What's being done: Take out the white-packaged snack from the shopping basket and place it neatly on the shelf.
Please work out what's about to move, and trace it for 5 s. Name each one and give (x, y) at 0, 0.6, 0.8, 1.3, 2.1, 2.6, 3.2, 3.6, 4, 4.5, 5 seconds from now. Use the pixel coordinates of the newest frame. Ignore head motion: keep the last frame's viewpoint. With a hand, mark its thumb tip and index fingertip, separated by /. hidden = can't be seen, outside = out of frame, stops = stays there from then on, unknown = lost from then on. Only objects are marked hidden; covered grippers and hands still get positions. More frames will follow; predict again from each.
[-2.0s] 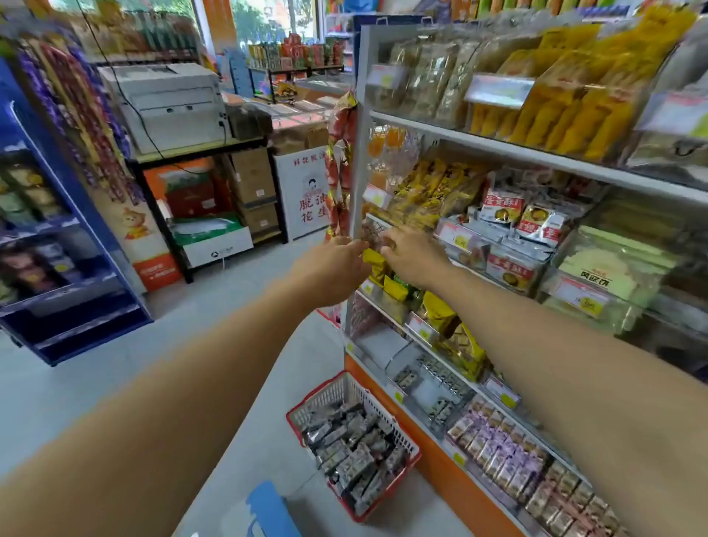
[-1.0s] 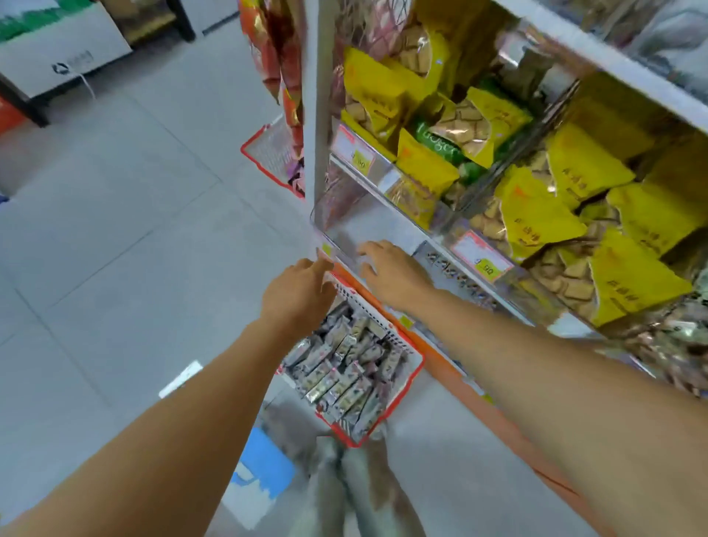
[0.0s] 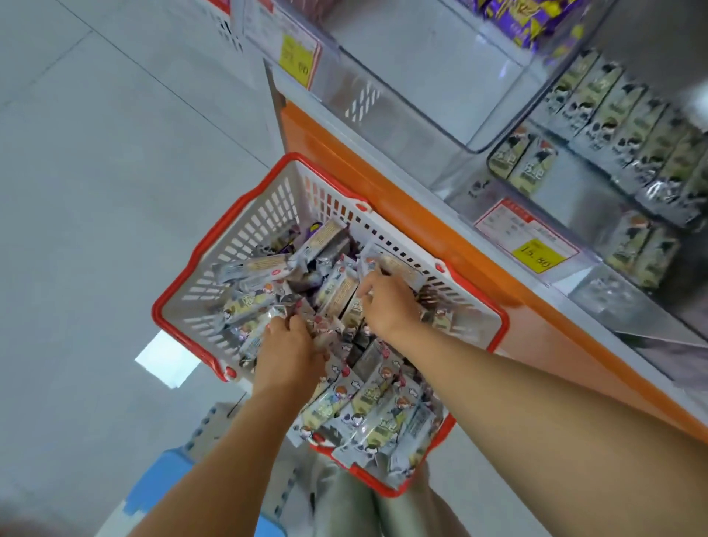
white snack packet: (302, 314) (400, 274) (498, 230) outside (580, 192) (581, 201) (561, 195) stops
white snack packet: (370, 269) (516, 272) outside outside (615, 211) (600, 221) (593, 218) stops
white snack packet: hidden hidden hidden hidden hidden hidden hidden (377, 382) (380, 372) (485, 328) (646, 145)
white snack packet: hidden hidden hidden hidden hidden hidden hidden (393, 411) (416, 398) (652, 315) (688, 212)
left hand: (316, 343)/(304, 328) (407, 313)/(383, 272) (506, 304)/(476, 220) outside (582, 212)/(570, 182) (592, 197)/(590, 205) (574, 210)/(573, 195) (357, 383)/(360, 353) (375, 389)/(359, 359) (474, 349)/(460, 315) (622, 162)/(590, 130)
right hand: (370, 299)/(360, 298) (482, 323)/(522, 197) (628, 288)/outside outside (571, 227)/(588, 185) (603, 246)/(587, 213) (676, 192)/(648, 178) (395, 395)/(447, 379) (397, 400)/(418, 394) (639, 322)/(619, 254) (650, 208)/(681, 173)

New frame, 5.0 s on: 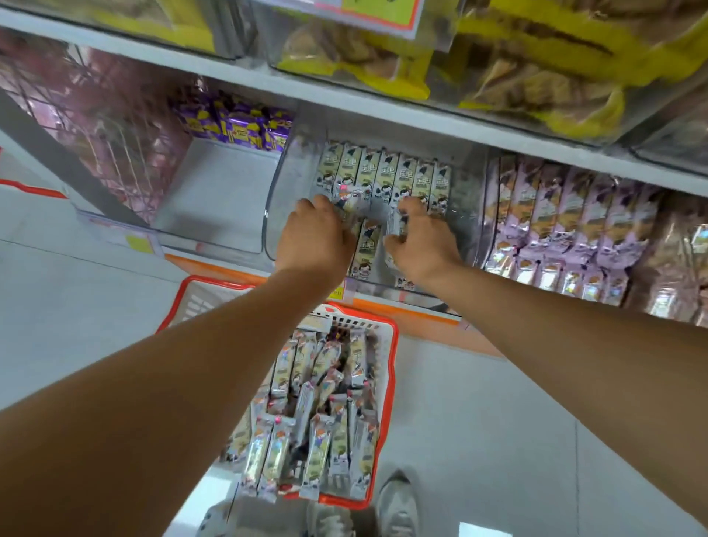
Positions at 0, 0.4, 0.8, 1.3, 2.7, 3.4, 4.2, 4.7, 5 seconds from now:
white snack packet: (350, 208) (337, 219) (334, 225) (320, 226) (326, 162) (325, 155) stops
white snack packet: (396, 230) (387, 242) (385, 251) hidden (382, 256) stops
white snack packet: hidden hidden hidden hidden hidden (279, 439) (276, 403) (332, 224) (351, 167)
white snack packet: hidden hidden hidden hidden hidden (312, 457) (309, 398) (397, 194) (390, 178)
left hand: (343, 222)/(323, 210) (341, 234)/(316, 213) (335, 248)/(320, 214) (285, 261)/(258, 218) (280, 247)/(262, 186) (279, 450)/(261, 421) (279, 417)/(262, 414) (325, 247)/(313, 217) (338, 198)/(353, 171)
right hand: (387, 232)/(397, 204) (369, 251)/(393, 224) (380, 256)/(383, 241) (314, 238)/(315, 210) (317, 209)/(321, 156) (316, 425)/(327, 408) (312, 407)/(307, 388) (398, 213)/(409, 192) (396, 193)/(401, 177)

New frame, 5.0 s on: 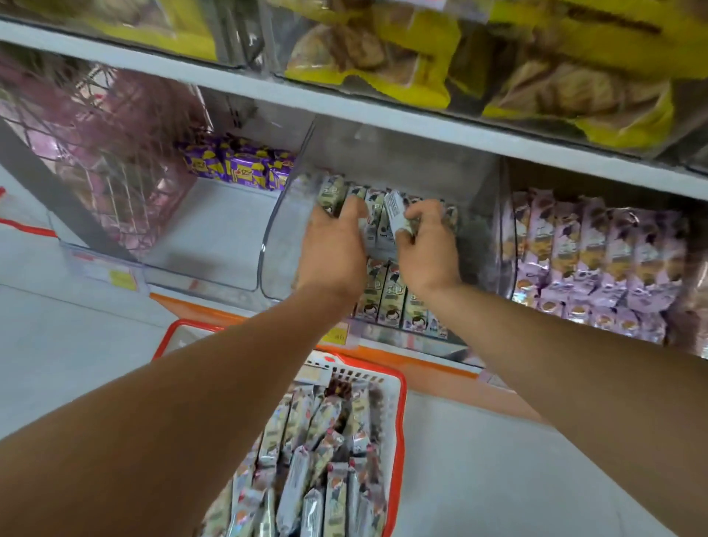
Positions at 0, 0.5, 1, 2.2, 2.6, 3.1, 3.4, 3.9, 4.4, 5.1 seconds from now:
white snack packet: (397, 214) (384, 211) (369, 201) hidden (370, 197) stops
white snack packet: hidden hidden hidden (246, 516) (209, 491) (264, 300) (345, 226) (349, 265) (365, 240) (391, 202)
white snack packet: hidden hidden hidden (296, 481) (291, 450) (353, 261) (397, 224) (393, 274) (413, 239) (413, 205)
left hand: (342, 233)/(359, 206) (358, 232)/(352, 189) (333, 236)/(348, 179) outside/(222, 532) (212, 523)/(196, 525) (274, 347)/(239, 321) (340, 260)/(323, 246) (352, 269)/(313, 261) (365, 265)/(344, 259) (383, 224)/(378, 203)
right hand: (403, 230)/(408, 213) (374, 237)/(380, 204) (366, 233)/(365, 190) (272, 495)/(286, 457) (284, 485)/(290, 452) (323, 289)/(354, 266) (393, 233)/(392, 254) (404, 284)/(399, 257) (402, 260)/(421, 231) (408, 238)/(412, 205)

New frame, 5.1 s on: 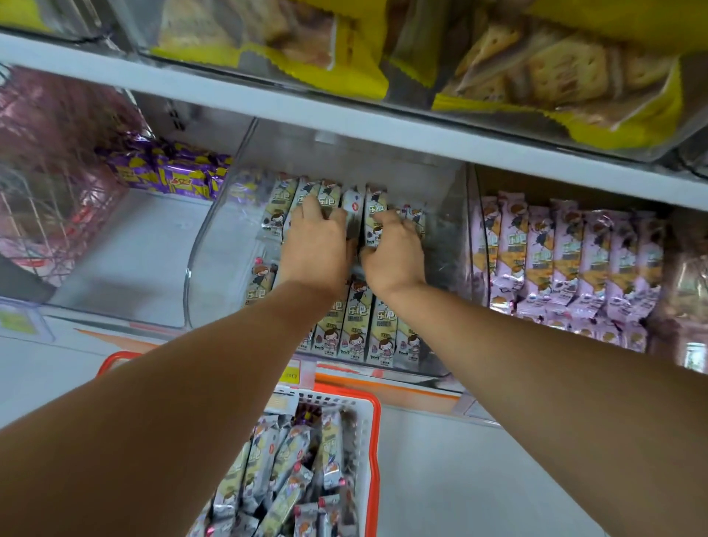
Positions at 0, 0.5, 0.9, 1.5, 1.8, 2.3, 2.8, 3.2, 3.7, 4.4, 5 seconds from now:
white snack packet: (376, 213) (378, 212) (394, 215) (369, 215) stops
white snack packet: hidden hidden hidden hidden hidden outside outside (183, 536) (302, 257) (305, 262) (354, 240)
white snack packet: hidden hidden hidden hidden hidden outside outside (247, 509) (392, 248) (412, 220) (418, 232)
left hand: (343, 236)/(336, 212) (364, 244)/(353, 213) (362, 242)/(356, 211) (344, 247)/(348, 197) (310, 261)/(315, 220) outside outside outside (275, 295)/(286, 261) (285, 285)/(300, 268) (344, 280)/(357, 256)
right hand: (371, 250)/(375, 213) (377, 236)/(389, 213) (390, 244)/(406, 210) (366, 244)/(368, 210) (356, 243)/(355, 208) (288, 534)/(301, 510) outside/(313, 535) outside/(257, 489) (392, 278)/(409, 252) (392, 250)/(407, 221) (458, 235)/(446, 188)

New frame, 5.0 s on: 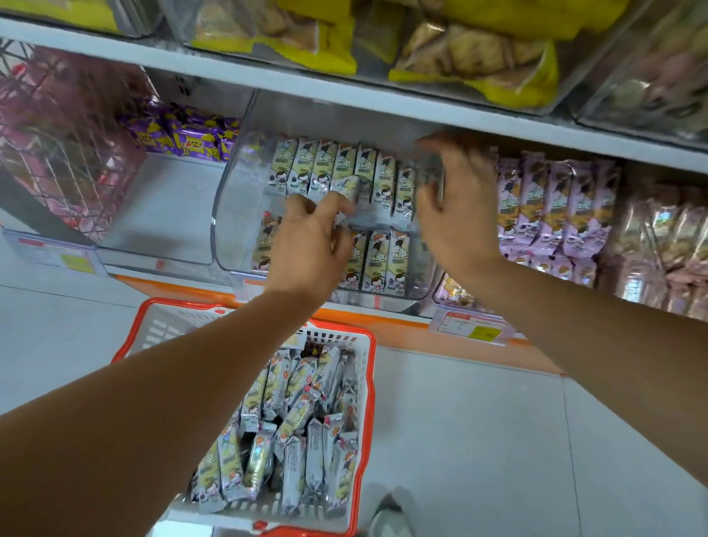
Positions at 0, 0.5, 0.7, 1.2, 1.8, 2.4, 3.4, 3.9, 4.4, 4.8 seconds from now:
white snack packet: (346, 190) (388, 170) (387, 171) (386, 172) (384, 185) stops
white snack packet: hidden hidden hidden hidden hidden (211, 450) (170, 363) (317, 206) (296, 227) (264, 235)
white snack packet: hidden hidden hidden hidden hidden (250, 459) (199, 355) (348, 228) (325, 234) (298, 240)
left hand: (339, 224)/(349, 203) (396, 210)/(414, 174) (405, 215)/(412, 169) (404, 223)/(411, 181) (269, 310)/(269, 269) (222, 475)/(191, 462) (177, 401)/(161, 389) (308, 221)/(287, 210) (284, 242)/(277, 230) (246, 279)/(251, 230)
right hand: (430, 182)/(422, 143) (461, 208)/(458, 176) (463, 209)/(457, 176) (464, 209)/(458, 177) (326, 326)/(302, 305) (257, 449)/(253, 426) (194, 379)/(187, 358) (334, 232)/(332, 218) (326, 246)/(324, 228) (300, 250)/(296, 227)

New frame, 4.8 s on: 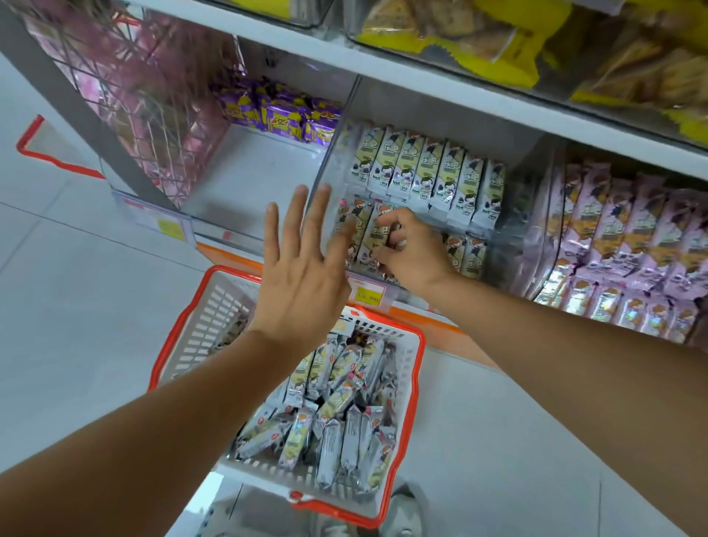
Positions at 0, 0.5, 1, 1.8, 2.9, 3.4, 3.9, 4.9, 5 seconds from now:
white snack packet: (376, 235) (364, 226) stops
white snack packet: hidden hidden (295, 377) hidden (304, 348) (312, 363) (312, 368) (402, 248) (400, 240)
white snack packet: hidden hidden (314, 369) (301, 365) (344, 345) (343, 355) (344, 367) (433, 262) (433, 262)
left hand: (330, 270)/(339, 221) (272, 325)/(267, 290) (274, 413)/(268, 377) (272, 404)/(277, 370) (316, 355)/(292, 351) (314, 372)/(314, 378) (330, 404)/(324, 395) (406, 261)/(409, 264) (392, 256)/(402, 262)
right hand: (377, 245)/(376, 221) (353, 257)/(340, 247) (309, 376)/(308, 339) (292, 386)/(300, 357) (344, 354)/(348, 317) (345, 361)/(348, 333) (336, 388)/(346, 313) (422, 213)/(408, 204) (423, 205)/(415, 186)

